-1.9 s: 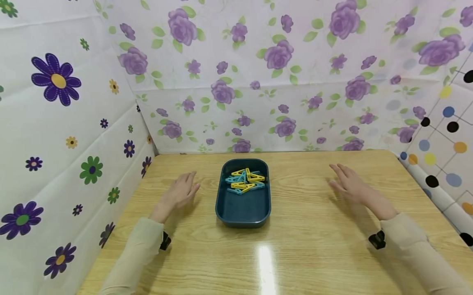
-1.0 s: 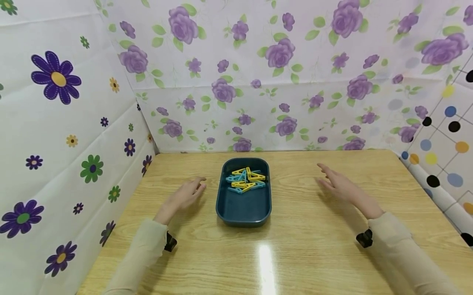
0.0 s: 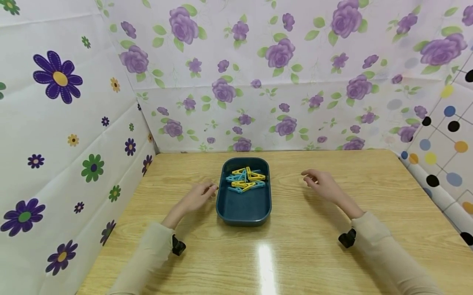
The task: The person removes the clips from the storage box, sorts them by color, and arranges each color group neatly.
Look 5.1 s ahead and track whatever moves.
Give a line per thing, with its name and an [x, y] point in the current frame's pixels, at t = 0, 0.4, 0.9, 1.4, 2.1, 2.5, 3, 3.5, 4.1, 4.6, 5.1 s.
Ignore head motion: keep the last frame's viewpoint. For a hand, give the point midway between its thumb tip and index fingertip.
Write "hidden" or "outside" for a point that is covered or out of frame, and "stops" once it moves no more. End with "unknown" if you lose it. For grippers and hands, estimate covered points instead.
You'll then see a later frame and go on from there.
right hand: [298, 175] [291, 175] [281, 173] [274, 170] [262, 168] [255, 171] [250, 172] [246, 171] [243, 166] [244, 171] [246, 172]

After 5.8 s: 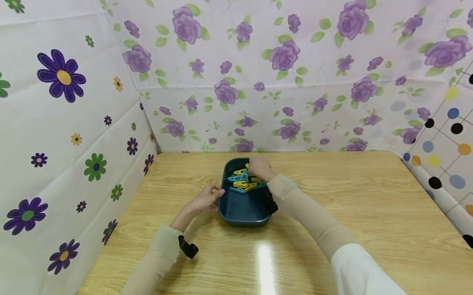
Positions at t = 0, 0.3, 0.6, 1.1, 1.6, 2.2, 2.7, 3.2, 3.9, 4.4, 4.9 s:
yellow clothes clip: [248, 166] [248, 165] [252, 158] [264, 154] [282, 159] [296, 170] [297, 175] stops
right hand: [248, 169] [250, 169] [254, 164] [263, 160] [279, 165] [293, 174] [294, 180] [294, 175] [279, 160] [265, 162] [254, 167]

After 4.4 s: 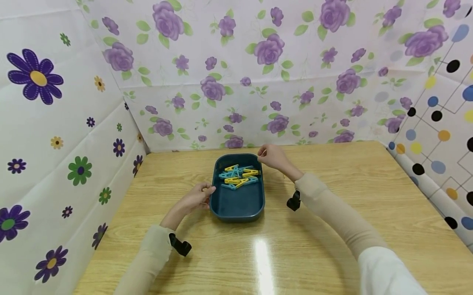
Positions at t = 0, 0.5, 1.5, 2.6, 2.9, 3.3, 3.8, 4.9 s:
yellow clothes clip: [251, 172] [251, 172] hidden [252, 160] [259, 158] [268, 158] [287, 159] [296, 170]
right hand: [255, 157] [244, 163] [241, 171] [249, 157] [258, 158] [268, 158] [285, 161] [294, 172]

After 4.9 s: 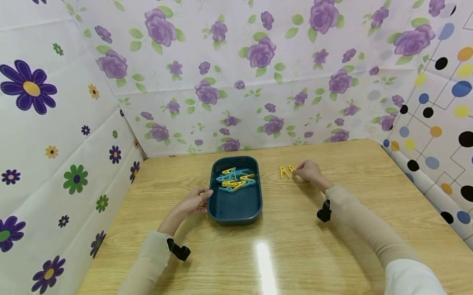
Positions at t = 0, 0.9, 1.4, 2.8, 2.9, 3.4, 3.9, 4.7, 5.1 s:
right hand: [291, 173] [290, 174] [290, 173] [260, 160] [258, 160] [251, 161] [241, 168] [231, 183] [232, 187]

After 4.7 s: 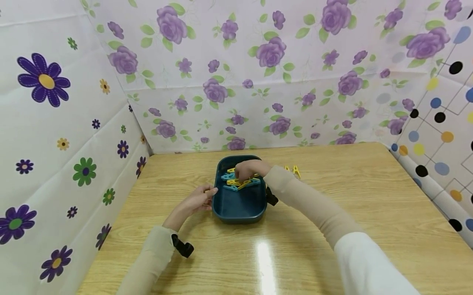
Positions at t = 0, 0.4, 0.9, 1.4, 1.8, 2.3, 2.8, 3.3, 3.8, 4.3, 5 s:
yellow clothes clip: [234, 183] [235, 186] [234, 187] [232, 179] [233, 177] [236, 173] [245, 166] [254, 159] [262, 157] [273, 158] [288, 160]
right hand: [237, 181] [237, 186] [235, 187] [234, 182] [235, 180] [237, 174] [244, 169] [252, 163] [261, 160] [270, 161] [285, 163]

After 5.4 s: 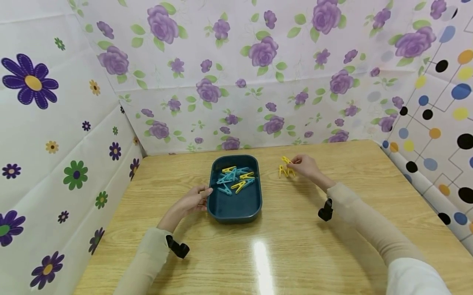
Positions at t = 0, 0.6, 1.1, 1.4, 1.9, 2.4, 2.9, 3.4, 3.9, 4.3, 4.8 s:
yellow clothes clip: [287, 161] [298, 165] [297, 169] stops
right hand: [285, 164] [296, 170] [297, 171] [296, 171] [300, 167] [287, 157] [269, 154] [253, 156] [241, 168] [232, 180] [233, 191]

